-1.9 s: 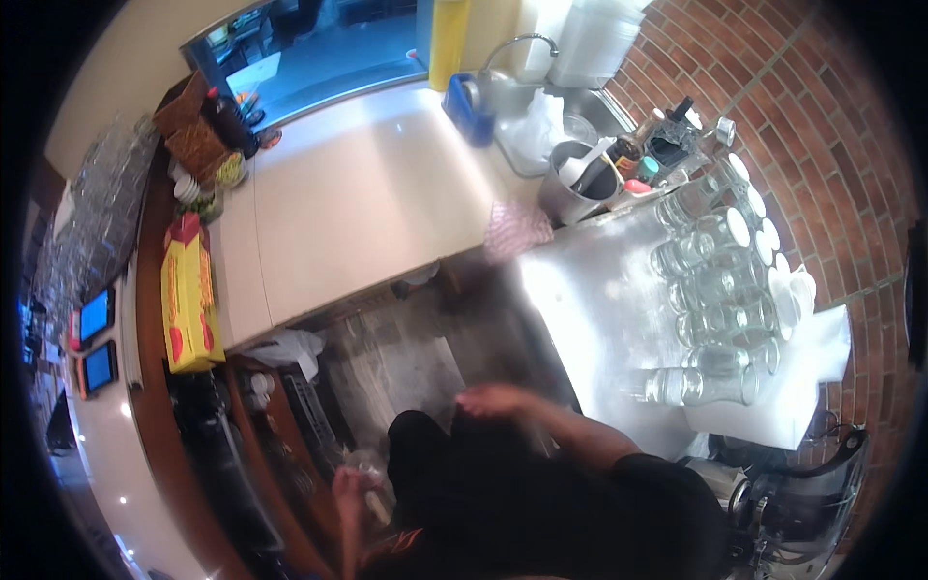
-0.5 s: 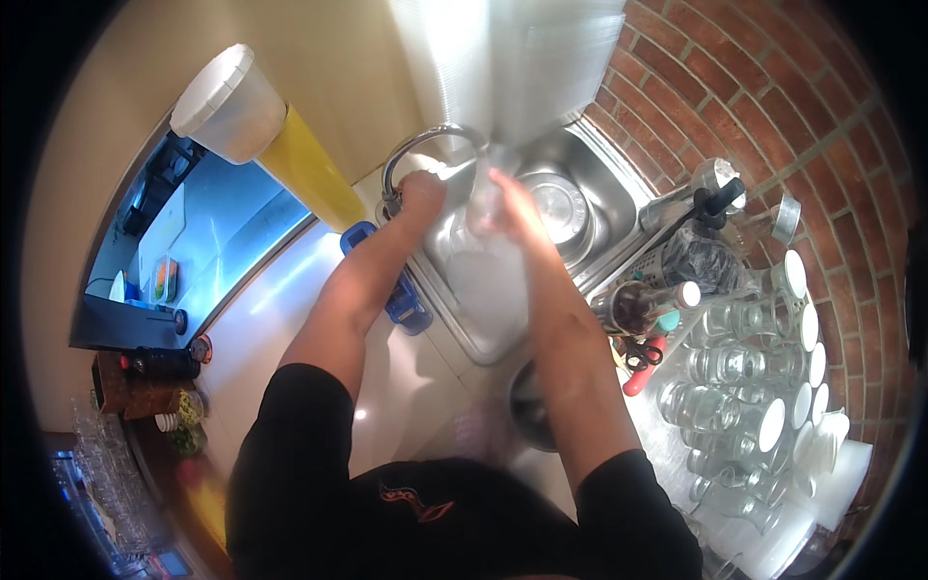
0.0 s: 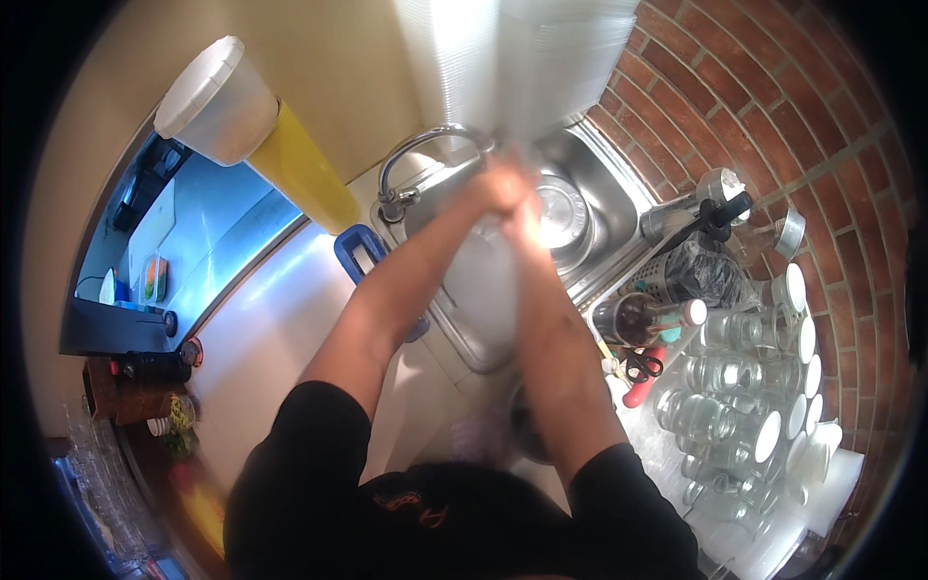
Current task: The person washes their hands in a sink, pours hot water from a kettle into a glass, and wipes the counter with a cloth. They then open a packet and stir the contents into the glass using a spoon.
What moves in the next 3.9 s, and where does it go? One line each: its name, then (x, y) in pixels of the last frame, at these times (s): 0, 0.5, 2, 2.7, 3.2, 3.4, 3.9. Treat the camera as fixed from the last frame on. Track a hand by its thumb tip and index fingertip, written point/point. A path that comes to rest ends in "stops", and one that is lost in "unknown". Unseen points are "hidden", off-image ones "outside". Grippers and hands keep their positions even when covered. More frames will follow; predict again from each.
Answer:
tall clear glass: (513, 177) (445, 227) (489, 177) (482, 177) (484, 178) (495, 191) (477, 193)
left hand: (525, 167)/(492, 149) (472, 191)/(456, 177) (432, 225)/(422, 202) (420, 260)/(415, 230) (493, 163)/(484, 150) (512, 154)/(504, 140) (427, 201)/(424, 200)
right hand: (513, 170)/(494, 175) (480, 159)/(482, 157) (462, 196)/(483, 174) (460, 187)/(488, 151) (512, 163)/(477, 167) (511, 165)/(488, 177) (469, 196)/(496, 170)

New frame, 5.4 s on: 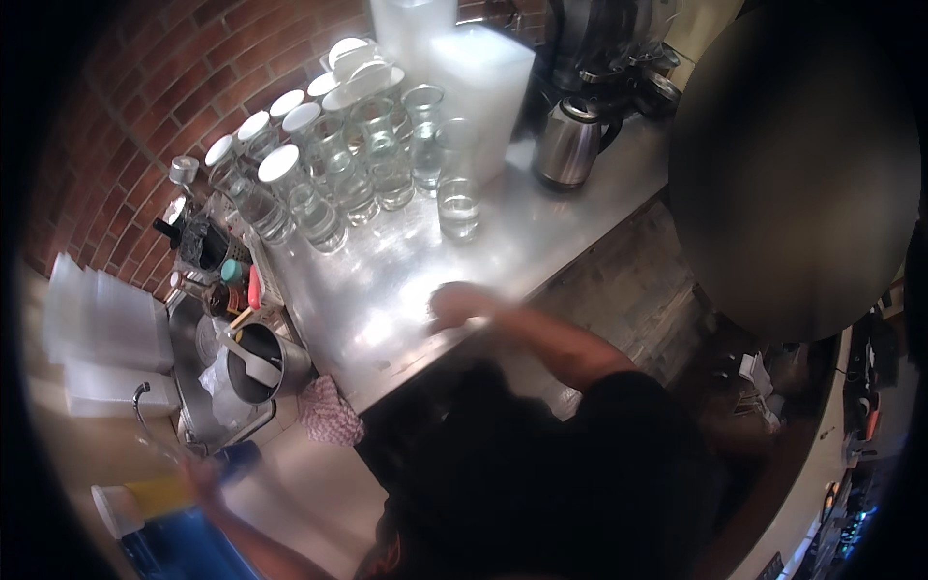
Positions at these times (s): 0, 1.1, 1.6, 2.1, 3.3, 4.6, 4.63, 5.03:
tall clear glass: (164, 441) (165, 501) (177, 441) (139, 371) (108, 352) (72, 348) (75, 350) (117, 358)
stainless steel electric kettle: (570, 144) (570, 144) (577, 147) (519, 32) (103, 249) (113, 216) (113, 215) (106, 231)
left hand: (189, 452)/(183, 445) (188, 493)/(181, 486) (197, 440)/(193, 445) (163, 400)/(149, 394) (107, 353)/(107, 352) (82, 359)/(83, 360) (84, 364)/(84, 363) (164, 377)/(149, 378)
right hand: (428, 335)/(438, 317) (604, 142)/(603, 136) (620, 137)/(620, 131) outside (55, 256)/(56, 236) (66, 214)/(67, 199) (65, 215)/(66, 200) (56, 242)/(55, 224)

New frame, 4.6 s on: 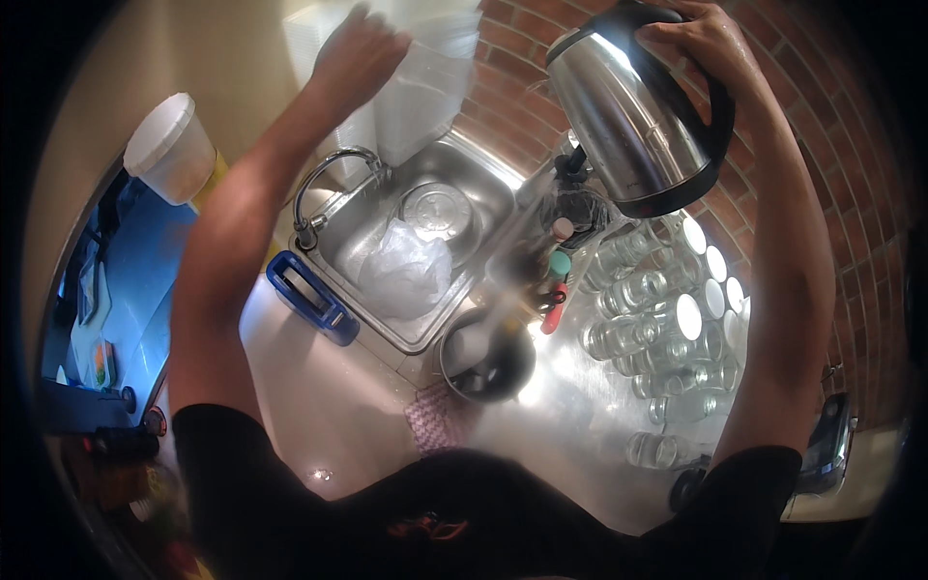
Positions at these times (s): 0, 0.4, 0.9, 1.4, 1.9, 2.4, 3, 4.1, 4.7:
tall clear glass: (423, 43) (459, 161) (424, 279) (400, 428) (378, 424) (370, 407) (356, 428) (345, 452) (345, 452)
stainless steel electric kettle: (635, 113) (648, 134) (639, 230) (567, 401) (506, 433) (475, 433) (459, 445) (477, 464) (456, 443)
left hand: (383, 52)/(384, 50) (407, 201)/(398, 177) (389, 318)/(371, 295) (381, 442)/(361, 431) (368, 434)/(349, 421) (374, 417)/(361, 401) (376, 438)/(332, 395) (420, 492)/(415, 488) (383, 525)/(384, 522)
right hand: (652, 30)/(659, 22) (665, 45)/(669, 26) (706, 166)/(700, 87) (578, 528)/(594, 471) (446, 515)/(426, 459) (403, 467)/(399, 405) (381, 473)/(360, 430) (398, 523)/(397, 469) (496, 485)/(509, 442)

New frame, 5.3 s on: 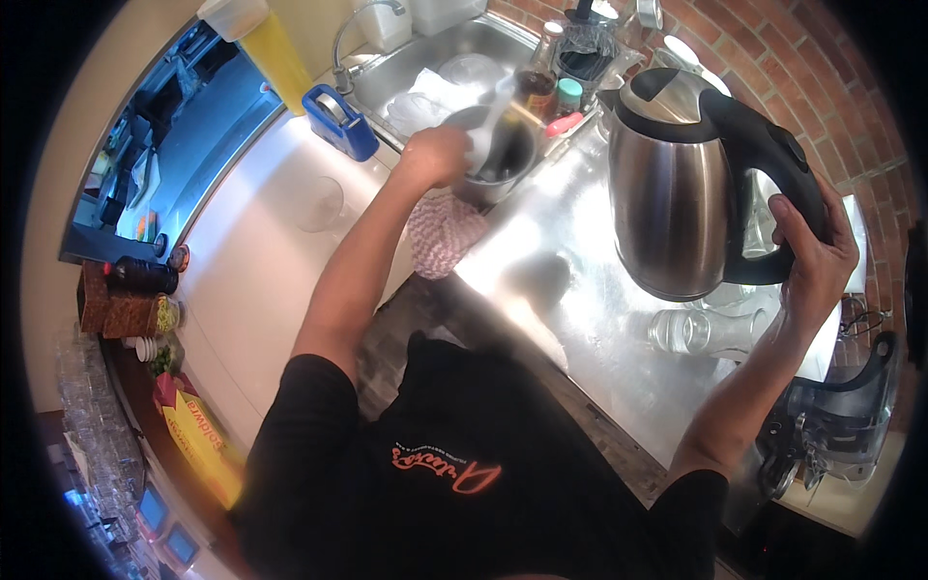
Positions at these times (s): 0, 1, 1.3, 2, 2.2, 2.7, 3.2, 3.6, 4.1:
stainless steel electric kettle: (679, 188) (598, 166) (597, 164) (590, 162) (592, 154) (591, 160) (622, 195) (781, 430) (763, 443)
long metal spoon: hidden hidden hidden (466, 151) (470, 151) (400, 160) (337, 174) (295, 186) (285, 210)
left hand: (478, 164)/(481, 144) (469, 139)/(469, 141) (458, 148)/(457, 148) (455, 121)/(451, 137) (462, 121)/(457, 137) (431, 128)/(431, 127) (196, 211)/(199, 206) (278, 168)/(280, 165) (283, 197)/(274, 185)
right hand: (773, 195)/(796, 165) (607, 108)/(609, 77) (590, 106)/(593, 74) (578, 93)/(580, 61) (570, 79)/(574, 48) (608, 99)/(621, 74) (705, 203)/(731, 182) (815, 498)/(822, 488) (769, 469)/(769, 480)

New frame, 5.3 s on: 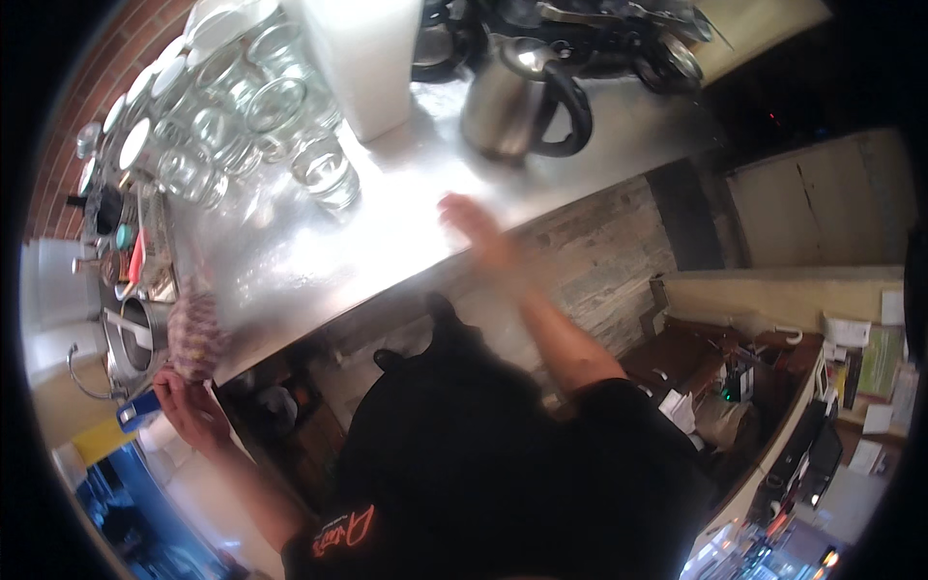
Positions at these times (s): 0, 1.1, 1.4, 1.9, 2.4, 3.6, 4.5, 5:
tall clear glass: (172, 458) (172, 458) (172, 458) (172, 458) (173, 463) outside outside (197, 502)
red and white checked cloth: (196, 331) (501, 219) (368, 253) (235, 335) (205, 373) (244, 459) (210, 377) (197, 393)
long metal spoon: hidden hidden hidden hidden hidden outside outside (223, 478)
left hand: (176, 377)/(177, 369) (348, 371)/(339, 372) (344, 384)/(338, 382) (269, 460)/(263, 461) (182, 440)/(174, 458) (300, 577)/outside (291, 563)/(277, 578) (226, 410)/(196, 410)
right hand: (455, 221)/(447, 206) (479, 225)/(492, 194) (335, 316)/(329, 265) (238, 356)/(229, 343) (205, 402)/(186, 373) (256, 479)/(239, 479) (203, 399)/(186, 394) (215, 349)/(204, 335)

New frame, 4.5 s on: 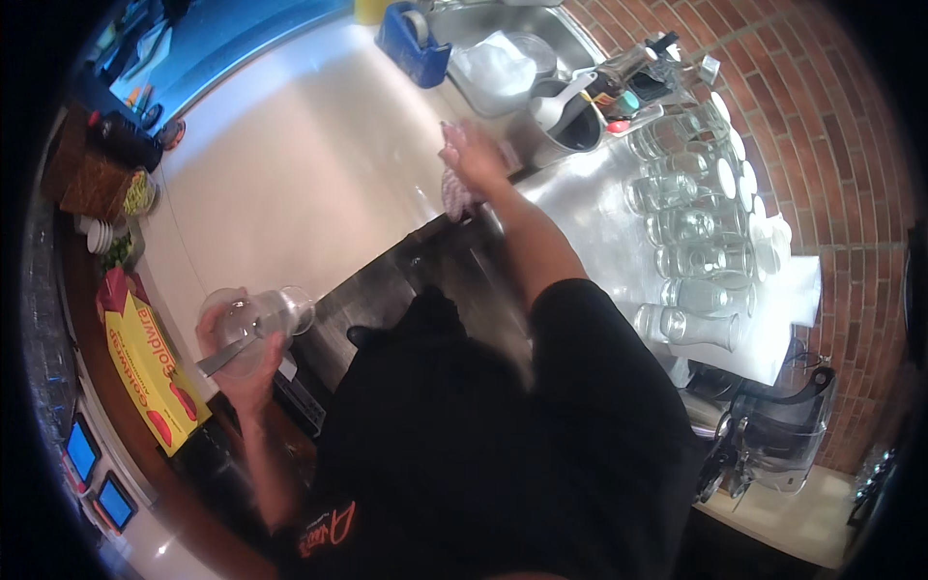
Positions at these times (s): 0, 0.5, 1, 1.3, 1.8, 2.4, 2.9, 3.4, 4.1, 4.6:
tall clear glass: (255, 325) (540, 281) (611, 254) (583, 327) (583, 327) hidden hidden hidden hidden hidden
long metal spoon: (232, 351) (465, 260) (610, 213) (595, 241) hidden hidden hidden hidden hidden hidden
plastic container with white label: hidden hidden hidden hidden hidden hidden hidden hidden (313, 413) (255, 284)
left hand: (282, 336)/(228, 302) (556, 283)/(538, 225) (617, 250)/(600, 201) (519, 276)/(497, 252) (276, 415)/(284, 405) (256, 402)/(260, 393) (259, 399)/(262, 391) (272, 406)/(274, 399) (307, 447)/(298, 438) (238, 333)/(226, 332)
right hand: (438, 156)/(440, 130) (560, 235)/(554, 206) (568, 306)/(559, 289) (535, 331)/(525, 313) (481, 377)/(477, 366) (415, 359)/(417, 349) (384, 360)/(389, 350) (361, 353)/(366, 344) (317, 369)/(320, 366) (283, 226)/(282, 223)

